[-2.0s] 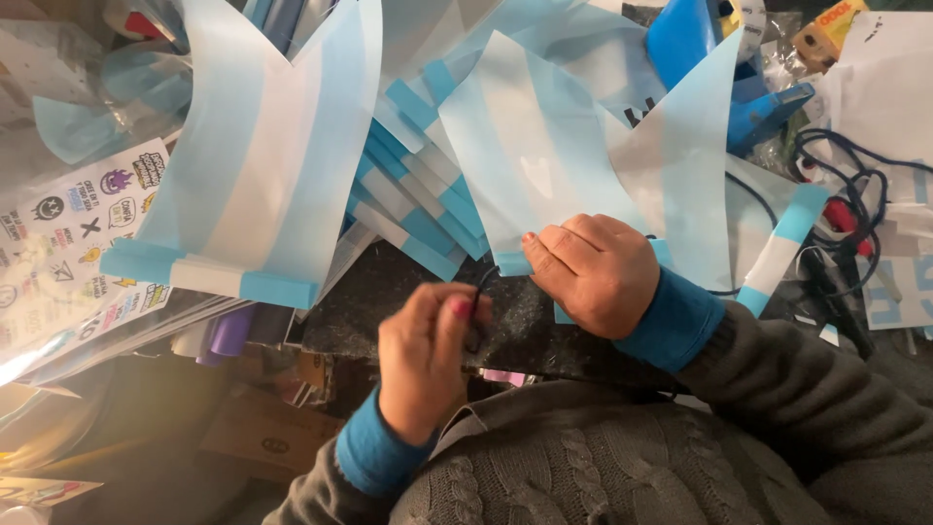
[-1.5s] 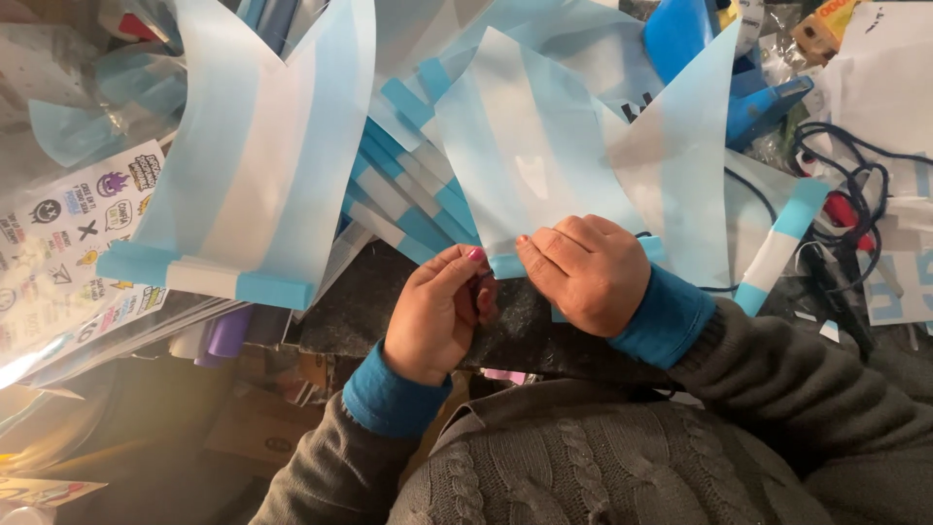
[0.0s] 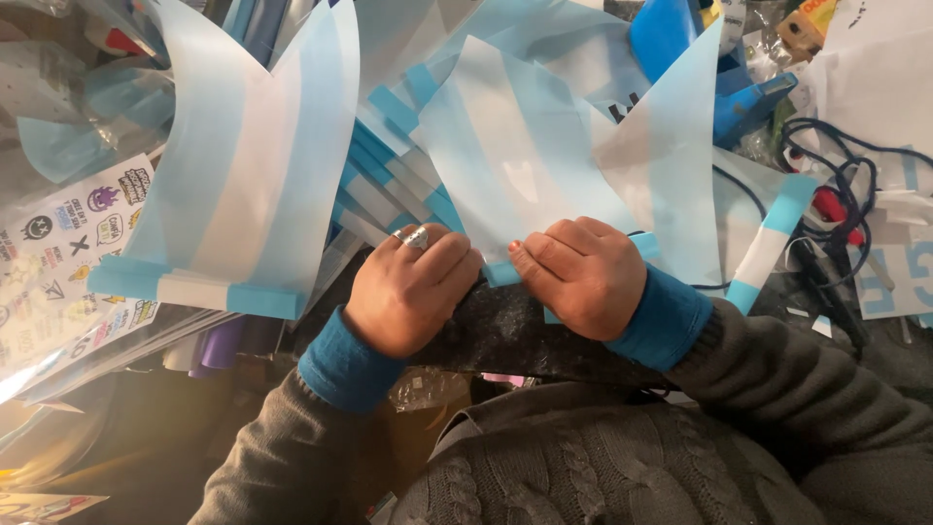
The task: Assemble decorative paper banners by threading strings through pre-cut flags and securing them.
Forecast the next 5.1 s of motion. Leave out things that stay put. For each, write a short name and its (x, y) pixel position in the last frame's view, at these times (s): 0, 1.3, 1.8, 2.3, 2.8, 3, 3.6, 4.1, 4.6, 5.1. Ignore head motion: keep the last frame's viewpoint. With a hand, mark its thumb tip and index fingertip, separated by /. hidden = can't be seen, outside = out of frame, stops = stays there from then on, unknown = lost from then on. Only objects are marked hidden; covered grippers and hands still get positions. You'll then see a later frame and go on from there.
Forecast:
blue and white striped flag with letter A: (522, 175) (515, 177) (517, 172) (515, 161) (516, 159) (521, 152) (520, 150) (525, 152) (515, 158) (520, 152)
dark navy cord: (480, 274) (483, 276) (479, 280) (451, 282) (601, 224) (606, 221) (630, 246) (640, 278) (665, 257) (665, 257)
left hand: (464, 280)/(476, 251) (472, 276)/(483, 259) (472, 272)/(448, 267) (458, 249)/(467, 269) (444, 247)/(423, 256) (491, 286)/(500, 275) (518, 278)/(533, 251) (542, 288)/(540, 262) (561, 304)/(567, 257) (589, 313)/(570, 253)
right hand: (534, 272)/(513, 246) (531, 276)/(511, 244) (537, 256)/(514, 225) (591, 257)/(597, 196) (626, 269)/(622, 228) (639, 236)/(629, 212) (629, 249)/(635, 244) (638, 287)/(635, 278) (803, 76)/(795, 74) (780, 45)/(763, 55)

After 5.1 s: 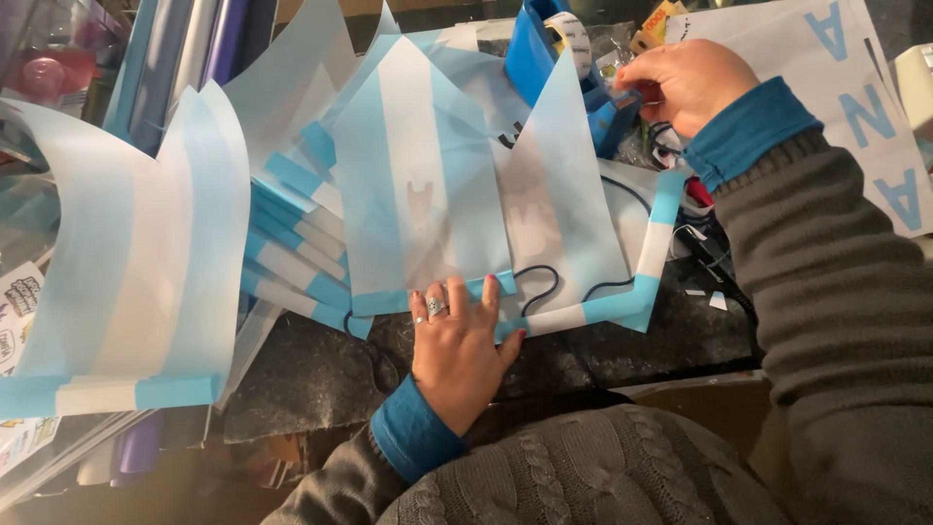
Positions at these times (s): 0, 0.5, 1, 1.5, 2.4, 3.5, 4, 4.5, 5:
piece of clear tape: (624, 96) (630, 109) (631, 106) (585, 159) (496, 258) (483, 267) stops
right hand: (629, 66)/(619, 76) (655, 108)/(648, 116) (644, 115)/(643, 122) (653, 118)/(649, 113) (524, 249)/(515, 243) (497, 258)/(494, 257) stops

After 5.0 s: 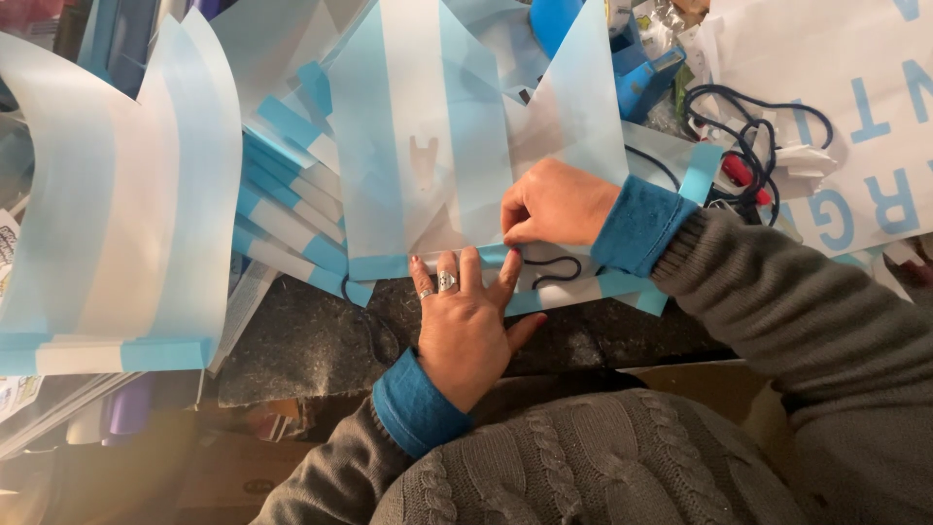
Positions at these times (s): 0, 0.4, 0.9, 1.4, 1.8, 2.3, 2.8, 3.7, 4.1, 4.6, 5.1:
blue and white striped flag with letter A: (424, 149) (425, 148) (425, 149) (429, 149) (425, 153) (437, 153) (441, 156) (512, 160) (536, 157) (554, 148) (597, 112)
blue and white swallowtail flag with letter R: (560, 140) (560, 140) (560, 140) (560, 140) (560, 140) (560, 140) (592, 184) (532, 261) stops
dark navy cord: (576, 264) (576, 264) (576, 264) (576, 264) (576, 264) (576, 264) (577, 283) (573, 287) (562, 298) (546, 332) (499, 333)
left hand: (537, 315)/(512, 247) (538, 314)/(511, 246) (539, 314)/(512, 249) (540, 316)/(512, 247) (537, 315)/(508, 243) (521, 301)/(489, 256) (482, 276)/(485, 246) (496, 241)/(499, 217) (495, 244)/(494, 223) (480, 242)/(486, 219) (467, 234)/(463, 211)
right hand: (513, 239)/(510, 231) (499, 248)/(515, 222) (494, 251)/(533, 218) (505, 248)/(555, 221) (549, 220)/(567, 216) (568, 265)/(561, 244) (579, 290)/(572, 277) (526, 235)/(529, 215) (515, 268)/(550, 176) (545, 325)/(515, 306) (492, 234)/(489, 202)

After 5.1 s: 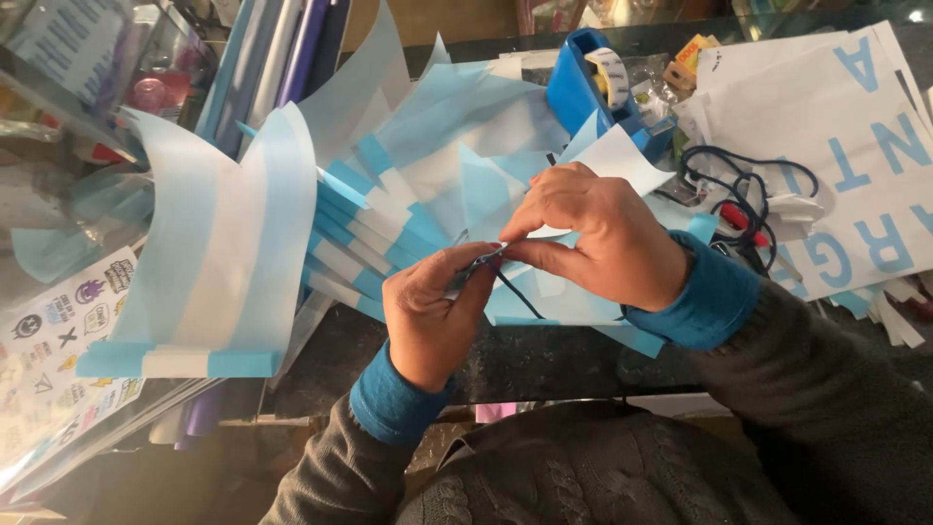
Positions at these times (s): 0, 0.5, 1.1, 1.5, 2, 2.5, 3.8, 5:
blue and white striped flag with letter A: (590, 168) (578, 170) (538, 138) (519, 184) (511, 153) (497, 180) (536, 218) (461, 170)
blue and white swallowtail flag with letter R: (547, 277) (547, 277) (547, 277) (547, 277) (547, 277) (547, 277) (547, 277) (579, 222)
blue and white striped flag with letter G: (674, 219) (674, 219) (674, 219) (674, 219) (674, 219) (674, 219) (674, 219) (584, 307)
dark navy cord: (513, 289) (512, 276) (497, 253) (473, 254) (468, 265) (470, 270) (564, 311) (244, 128)
left hand: (491, 263)/(488, 243) (485, 258)/(482, 239) (468, 237)/(472, 225) (450, 231)/(457, 215) (454, 238)/(459, 221) (467, 245)/(469, 226) (445, 307)/(448, 299) (18, 135)/(70, 146)
right hand: (511, 260)/(509, 234) (508, 251)/(507, 231) (496, 249)/(486, 225) (522, 213)/(515, 199) (473, 237)/(461, 217) (479, 240)/(489, 217) (620, 284)/(614, 270) (641, 128)/(632, 128)

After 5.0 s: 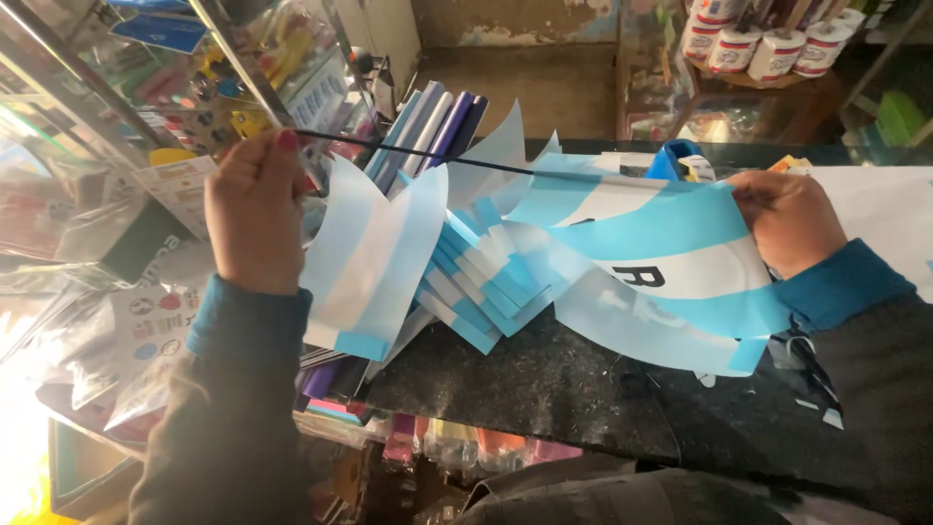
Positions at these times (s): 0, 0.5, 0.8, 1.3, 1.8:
blue and white striped flag with letter A: (561, 211) (558, 216) (557, 201) (528, 214) (474, 174)
blue and white swallowtail flag with letter R: (656, 270) (645, 273) (628, 273) (612, 277) (618, 227)
blue and white striped flag with letter G: (656, 332) (653, 331) (652, 330) (667, 327) (707, 250)
dark navy cord: (423, 153) (378, 131) (472, 167) (567, 155) (536, 104)
left hand: (288, 138)/(308, 151) (230, 79)/(258, 91) (354, 139)/(372, 131) (514, 163)/(504, 163) (420, 89)/(422, 103)
right hand: (721, 206)/(712, 205) (687, 226)/(674, 224) (694, 203)/(674, 188) (668, 199)/(647, 199) (697, 211)/(695, 212)

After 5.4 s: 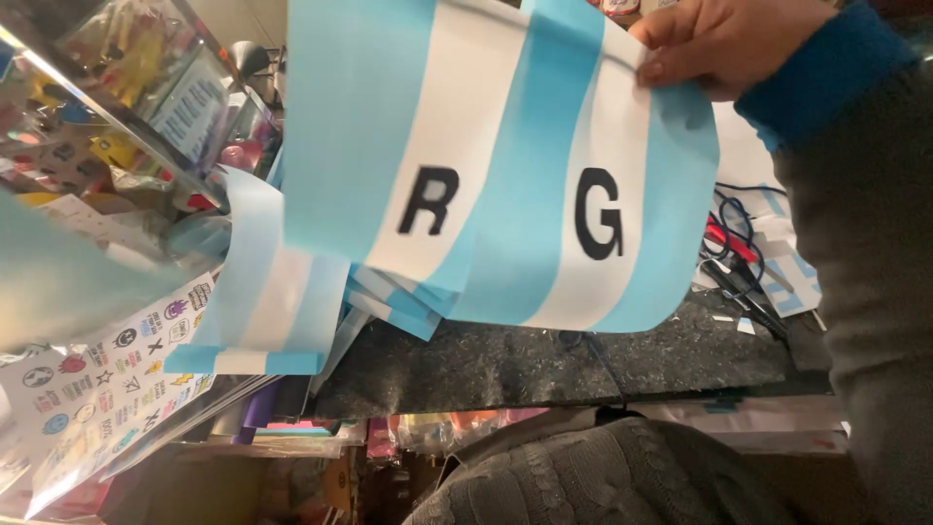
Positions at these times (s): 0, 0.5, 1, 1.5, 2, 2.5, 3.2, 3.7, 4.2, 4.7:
blue and white striped flag with letter A: hidden hidden (210, 243) (225, 255) hidden hidden (267, 247) (382, 283) (369, 274) (373, 285)
blue and white swallowtail flag with letter R: (430, 175) (412, 229) (415, 260) (418, 279) (422, 265) (426, 273) stops
blue and white striped flag with letter G: (601, 190) (523, 221) (513, 238) (521, 251) (516, 264) (512, 267) (512, 267) (512, 267) (513, 261) (520, 252)
dark navy cord: (539, 29) (422, 119) (329, 167) (333, 195) (285, 148) (303, 158) (340, 176) (443, 192) (417, 168) (423, 194)
right hand: (642, 64)/(625, 75) (549, 130)/(546, 129) (534, 158)/(534, 157) (534, 166)/(538, 168) (544, 190)/(546, 165) (533, 316)/(546, 249) (542, 323)/(545, 265) (546, 334)/(547, 276) (507, 389)/(499, 314) (527, 355)/(527, 336)

